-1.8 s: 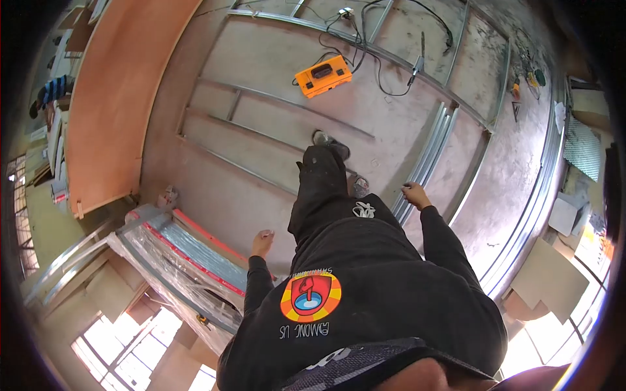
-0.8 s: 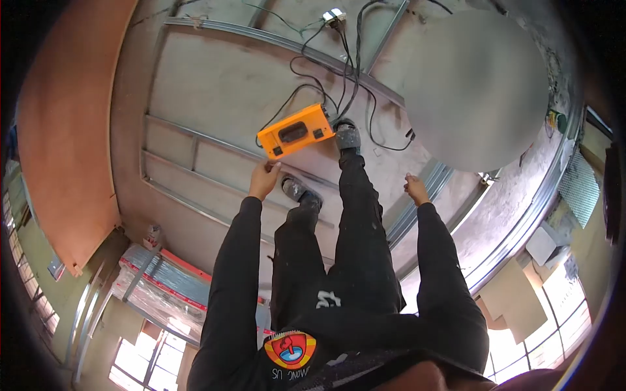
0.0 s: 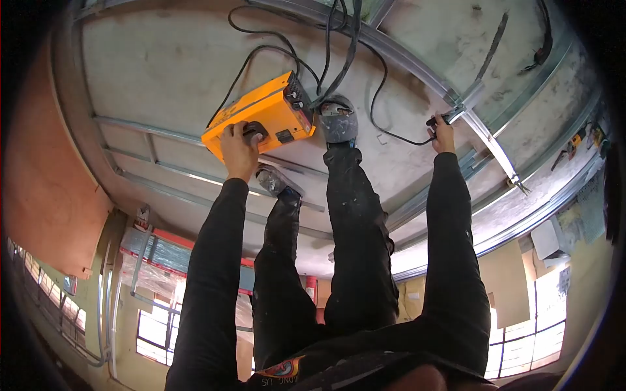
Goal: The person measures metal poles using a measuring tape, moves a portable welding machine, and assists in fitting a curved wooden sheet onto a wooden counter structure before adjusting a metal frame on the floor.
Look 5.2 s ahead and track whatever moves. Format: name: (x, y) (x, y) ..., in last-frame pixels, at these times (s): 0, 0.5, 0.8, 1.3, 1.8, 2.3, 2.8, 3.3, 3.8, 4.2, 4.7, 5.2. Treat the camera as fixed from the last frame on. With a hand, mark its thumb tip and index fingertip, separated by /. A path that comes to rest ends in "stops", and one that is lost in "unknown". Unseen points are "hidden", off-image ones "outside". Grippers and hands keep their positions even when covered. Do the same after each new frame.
orange portable welding machine: (260, 117) (256, 118) (252, 119) (248, 120) (250, 121) (233, 145) (165, 332) hidden hidden hidden hidden hidden
bunch of black welding cables with metal clamp: (401, 88) (365, 66) (333, 26) (347, 12) (343, 7) (361, 58) hidden hidden hidden hidden hidden hidden
left hand: (258, 136)/(245, 122) (252, 131)/(231, 114) (250, 133)/(235, 125) (249, 151)/(242, 143) (269, 145)/(261, 143) (240, 182)/(236, 177) (166, 368)/(160, 348) unknown
right hand: (437, 114)/(436, 117) (367, 92)/(375, 79) (308, 20)/(338, 3) outside outside (373, 76)/(311, 8) unknown

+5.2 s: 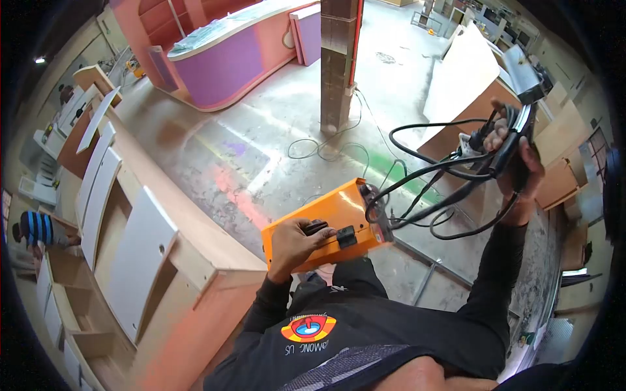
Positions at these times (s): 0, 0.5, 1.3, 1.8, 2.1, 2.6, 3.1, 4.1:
orange portable welding machine: (328, 227) (275, 152) (266, 139) (282, 144) (287, 147) (297, 155) (298, 162) (298, 162)
bunch of black welding cables with metal clamp: (474, 161) (395, 157) (331, 189) (313, 198) (313, 194) (326, 201) stops
left hand: (330, 229)/(321, 231) (277, 155)/(270, 159) (269, 145)/(265, 146) (275, 150)/(273, 150) (278, 152)/(277, 149) (289, 158)/(289, 156) (272, 159)/(267, 158) (337, 205)/(340, 195)
right hand: (527, 139)/(500, 103) (395, 87)/(390, 86) (330, 141)/(334, 143) (320, 161)/(323, 164) (310, 168)/(321, 172) (286, 227)/(288, 233) (290, 228)/(293, 232) (288, 302)/(287, 305)

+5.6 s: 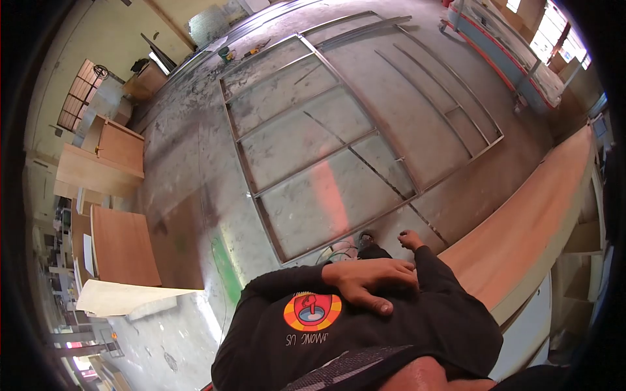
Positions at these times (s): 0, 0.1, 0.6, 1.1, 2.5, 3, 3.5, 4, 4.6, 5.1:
left hand: (388, 317)/(411, 296) (401, 294)/(413, 283) (418, 162)/(424, 177) (354, 70)/(357, 76) (371, 46)/(367, 51) (358, 125)/(359, 137) (349, 159)/(355, 164) (291, 155)/(295, 160) (255, 175)/(262, 180) (217, 212)/(224, 212)
right hand: (399, 236)/(399, 235) (405, 224)/(406, 222) (393, 209)/(394, 208) (418, 130)/(419, 133) (425, 72)/(425, 75) (385, 66)/(386, 69) (354, 74)/(355, 76) (314, 90)/(317, 91) (228, 113)/(230, 114) (189, 166)/(191, 167)

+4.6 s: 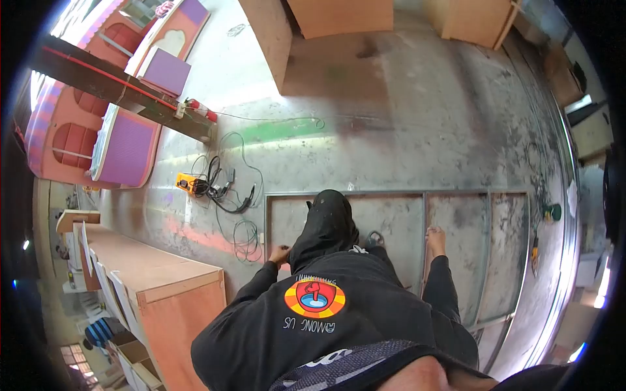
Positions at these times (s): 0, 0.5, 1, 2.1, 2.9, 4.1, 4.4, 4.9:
large pale plywood sheet: (269, 34) (269, 34) (269, 34) (278, 2) outside outside outside outside
left hand: (294, 246)/(292, 247) (304, 166)/(302, 174) (270, 51)/(266, 52) (261, 21)/(258, 12) outside outside outside outside
right hand: (428, 229)/(427, 228) (374, 145)/(378, 144) (309, 44)/(309, 43) outside outside outside outside outside

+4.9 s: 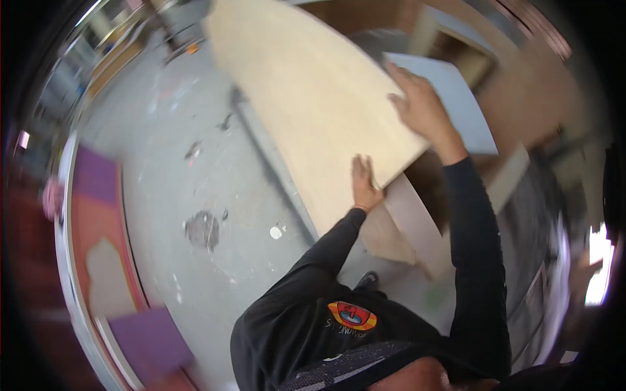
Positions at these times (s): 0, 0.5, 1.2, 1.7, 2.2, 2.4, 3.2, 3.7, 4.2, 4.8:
large pale plywood sheet: (318, 108) (353, 139) (374, 204) hidden hidden hidden hidden hidden hidden hidden
left hand: (379, 182)/(368, 157) (392, 192)/(372, 168) (384, 292)/(384, 282) (484, 285)/(480, 283) (471, 301)/(470, 297) (475, 296)/(468, 293) (499, 253)/(496, 253) (516, 282)/(512, 282) (511, 275)/(507, 274) (520, 276)/(516, 274)
right hand: (397, 100)/(393, 72) (406, 339)/(411, 333) (395, 376)/(393, 374) (426, 379)/(425, 378) (449, 373)/(444, 374) (478, 373)/(475, 374) (472, 346)/(467, 347) (488, 339)/(483, 339) (485, 360)/(482, 359) (485, 346)/(482, 346)

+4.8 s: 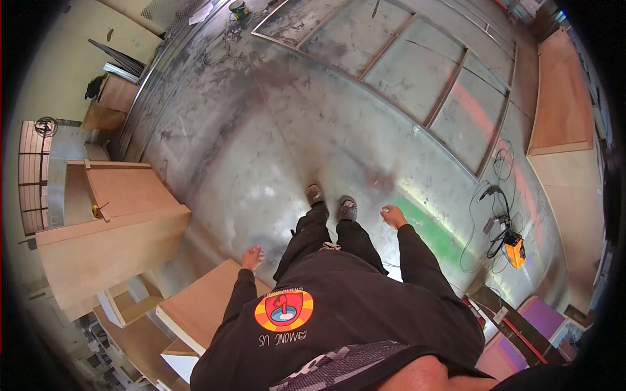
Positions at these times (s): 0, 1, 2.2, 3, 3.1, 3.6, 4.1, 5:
left hand: (259, 246)/(260, 247) (208, 271)/(212, 272) (180, 214)/(183, 216) (177, 195)/(181, 196) (177, 195)/(181, 195) (184, 195)/(186, 197) (221, 170)/(222, 171) (320, 79)/(317, 83)
right hand: (381, 212)/(383, 208) (287, 244)/(290, 237) (267, 240)/(272, 238) (233, 266)/(238, 266) (233, 265)/(239, 265) (245, 260)/(251, 259) (281, 237)/(284, 237) (358, 112)/(354, 117)

